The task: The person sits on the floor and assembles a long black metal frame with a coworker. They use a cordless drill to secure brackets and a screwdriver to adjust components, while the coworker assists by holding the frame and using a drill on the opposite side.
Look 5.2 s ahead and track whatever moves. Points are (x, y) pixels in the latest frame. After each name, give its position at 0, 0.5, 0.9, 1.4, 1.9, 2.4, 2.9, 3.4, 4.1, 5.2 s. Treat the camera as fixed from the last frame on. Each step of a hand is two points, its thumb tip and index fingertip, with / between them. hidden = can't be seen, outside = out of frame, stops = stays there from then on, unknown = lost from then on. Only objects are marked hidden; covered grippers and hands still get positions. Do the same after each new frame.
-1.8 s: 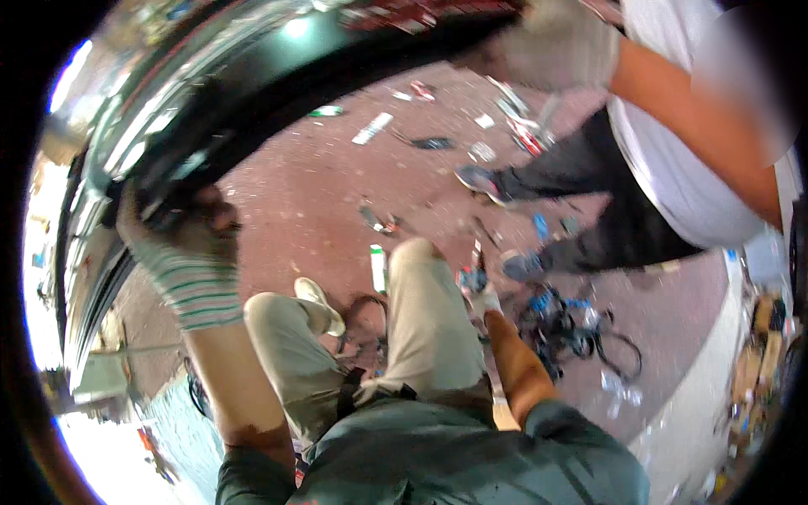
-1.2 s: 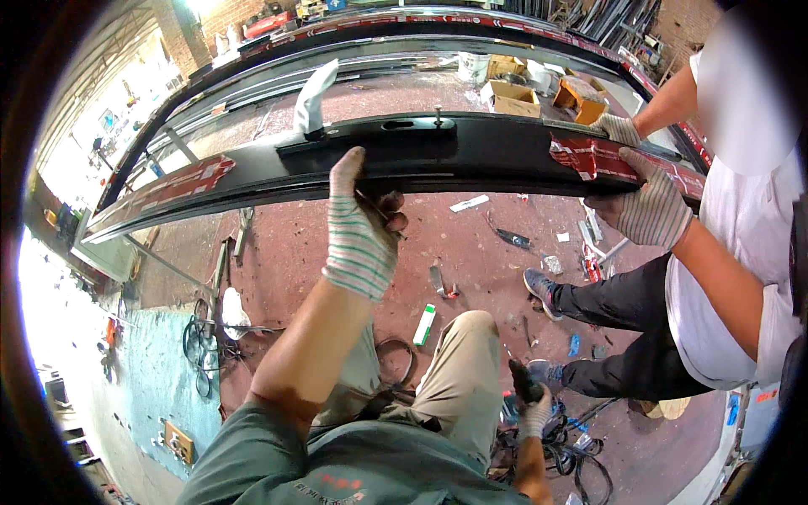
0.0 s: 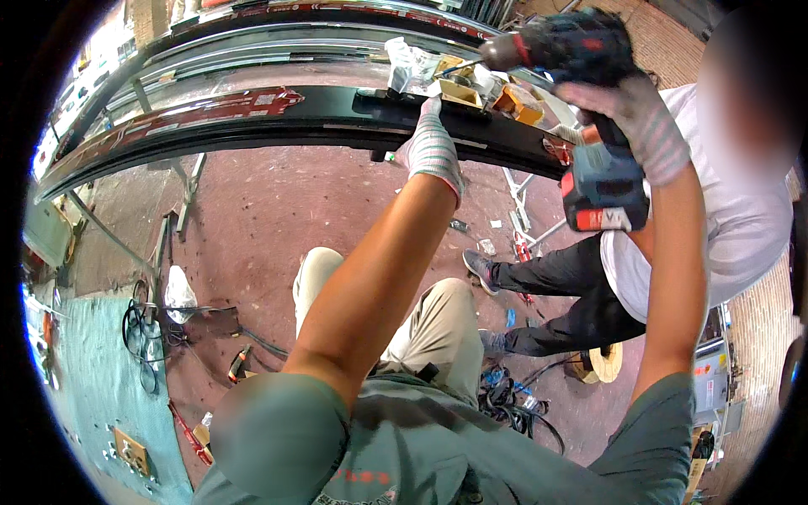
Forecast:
cordless drill: (593, 95) (534, 60) (530, 57) (521, 48) (524, 42) (613, 101) (545, 330) (469, 352) hidden hidden
black door handle plate with wrapped lever: hidden hidden hidden hidden hidden hidden hidden (405, 119) hidden (397, 164)
left hand: (433, 102)/(426, 128) (440, 106)/(423, 142) (438, 102)/(421, 138) (441, 102)/(423, 141) (438, 104)/(415, 145) (443, 100)/(433, 127) (441, 92)/(461, 104) (417, 101)/(413, 107) (410, 106)/(410, 129) (419, 163)/(418, 171)
right hand: (566, 91)/(571, 96) (489, 58)/(514, 34) (487, 59)/(511, 40) (482, 50)/(494, 38) (477, 46)/(486, 35) (592, 114)/(599, 104) (540, 329)/(543, 313) (477, 345)/(473, 340) (463, 342)/(471, 339) (400, 104)/(411, 98)

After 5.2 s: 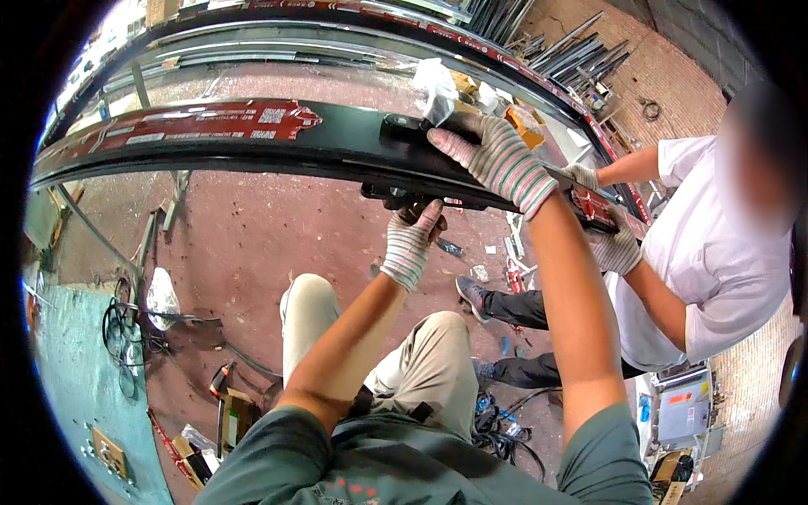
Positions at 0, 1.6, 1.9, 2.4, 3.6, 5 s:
black door handle plate with wrapped lever: (410, 198) (356, 282) (360, 286) (329, 314) (311, 362) (379, 353)
black door handle plate with wrapped lever: (436, 134) (529, 85) (550, 99) (462, 357) (404, 389) (411, 399)
long silver screw: hidden (552, 153) (584, 194) hidden hidden (380, 385)
long silver screw: hidden (489, 108) (522, 146) hidden (401, 409) hidden
left hand: (435, 200)/(433, 207) (361, 289)/(359, 284) (365, 291)/(365, 289) (334, 321)/(338, 311) (307, 376)/(292, 330) (382, 358)/(378, 334)
right hand: (431, 139)/(439, 130) (489, 55)/(485, 58) (530, 85)/(534, 101) (462, 370)/(469, 344) (396, 395)/(397, 377) (382, 452)/(383, 431)

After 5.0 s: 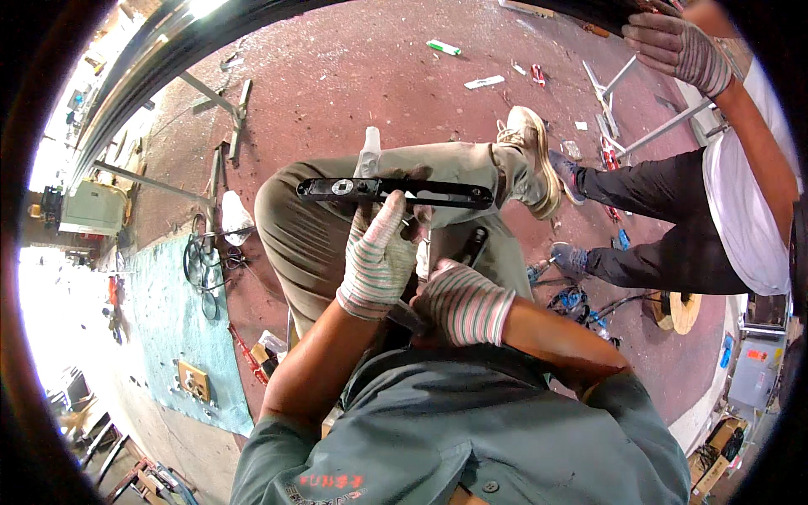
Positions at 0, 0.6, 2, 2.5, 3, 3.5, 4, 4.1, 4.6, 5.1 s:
black door handle plate with wrapped lever: (394, 192) (377, 199) (343, 208) (349, 213) (350, 212) (352, 213) (360, 214) (359, 214) (355, 210) (352, 210)
long silver screw: (428, 252) (413, 251) (450, 200) (447, 212) (447, 227) (453, 228) (458, 242) (459, 241) (450, 235) (452, 232)
left hand: (394, 196)/(395, 170) (388, 201)/(396, 180) (356, 212)/(355, 188) (367, 221)/(370, 195) (374, 226)/(376, 200) (375, 226)/(377, 200) (380, 232)/(383, 202) (381, 233)/(384, 202) (379, 229)/(379, 199) (370, 224)/(374, 195)
right hand: (419, 338)/(427, 313) (420, 272)/(416, 249) (483, 186)/(480, 179) (473, 201)/(472, 193) (464, 218)/(480, 206) (467, 223)/(486, 216) (477, 222)/(492, 233) (478, 218)/(493, 235) (470, 221)/(481, 223) (478, 224)/(465, 203)

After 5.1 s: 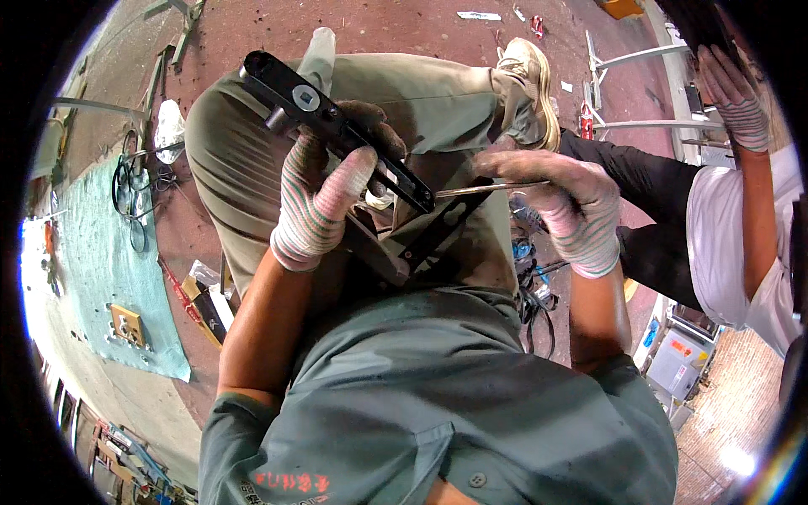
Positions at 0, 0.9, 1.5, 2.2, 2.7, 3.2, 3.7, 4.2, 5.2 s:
black door handle plate with wrapped lever: (338, 130) (369, 134) (362, 138) (368, 140) (371, 142) (372, 142) (373, 143) (375, 144) (367, 141)
long silver screw: (486, 189) (492, 192) (496, 194) (487, 209) (486, 213) (481, 216) stops
left hand: (365, 154)/(374, 113) (397, 165)/(400, 128) (389, 156)/(396, 119) (400, 164)/(402, 126) (401, 167)/(405, 129) (402, 170)/(405, 132) (399, 175)/(405, 135) (401, 178)/(408, 137) (396, 174)/(398, 128)
right hand: (528, 190)/(510, 156) (492, 195)/(496, 180) (552, 174)/(536, 171) (525, 204)/(532, 200) (524, 212)/(535, 218) (519, 216)/(531, 224) (516, 225)/(526, 227) (512, 226)/(523, 229) (515, 229)/(522, 216)

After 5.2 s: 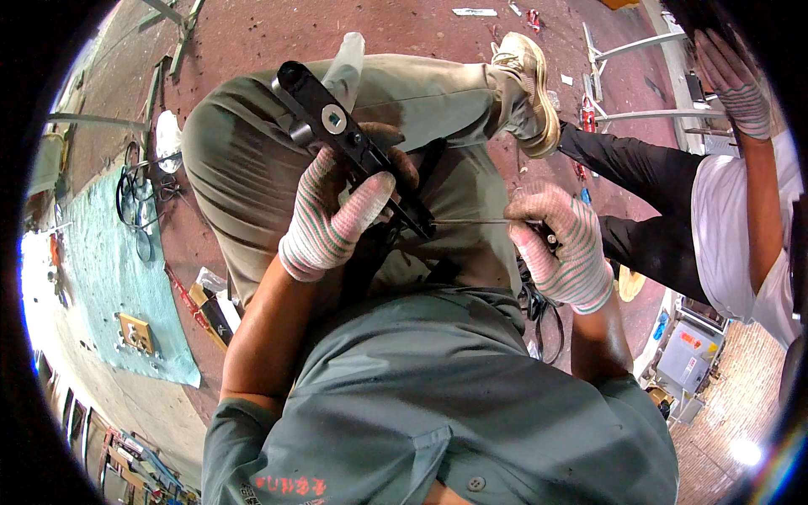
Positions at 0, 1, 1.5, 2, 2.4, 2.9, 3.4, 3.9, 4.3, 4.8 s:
black door handle plate with wrapped lever: (357, 148) (353, 144) (347, 149) (358, 160) (338, 150) (331, 151) (331, 150) (332, 149) (307, 144) (311, 143)
long silver screw: (476, 222) (476, 214) (527, 167) (500, 149) (512, 158) (525, 168) hidden hidden hidden hidden
left hand: (387, 180)/(389, 132) (384, 172)/(387, 130) (370, 168)/(377, 132) (378, 186)/(390, 146) (350, 167)/(362, 128) (328, 171)/(342, 135) (331, 168)/(345, 130) (334, 163)/(347, 131) (334, 152)/(358, 125) (319, 154)/(344, 117)
right hand: (513, 229)/(519, 215) (521, 207)/(516, 170) (558, 180)/(543, 162) (532, 170)/(529, 151) (485, 177)/(481, 165) (548, 138)/(533, 135) (786, 170)/(782, 156) unknown

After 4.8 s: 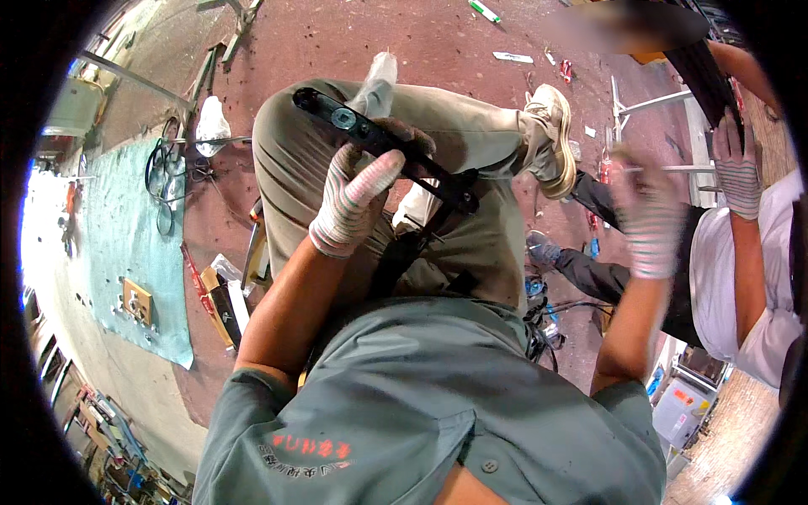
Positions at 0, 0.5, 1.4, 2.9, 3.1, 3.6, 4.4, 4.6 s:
black door handle plate with wrapped lever: (385, 148) (369, 147) (360, 161) (309, 145) (289, 137) (304, 91) (298, 91) (295, 98)
black door handle plate with wrapped lever: (419, 236) (401, 258) (411, 255) (520, 288) (518, 234) (371, 146) (372, 169) (369, 188)
long silver screw: (437, 239) hidden hidden hidden hidden hidden (522, 73) (726, 78)
left hand: (393, 157)/(411, 134) (367, 153)/(385, 115) (362, 164)/(378, 136) (300, 155)/(306, 123) (269, 145)/(288, 120) (303, 88)/(311, 78) (278, 89)/(306, 86) (279, 96)/(307, 89)
right hand: (623, 164)/(630, 152) (394, 210)/(386, 196) (439, 236)/(439, 233) (526, 287)/(520, 278) (520, 226)/(517, 228) (396, 155)/(391, 145) (519, 77)/(511, 78) (727, 65)/(723, 73)

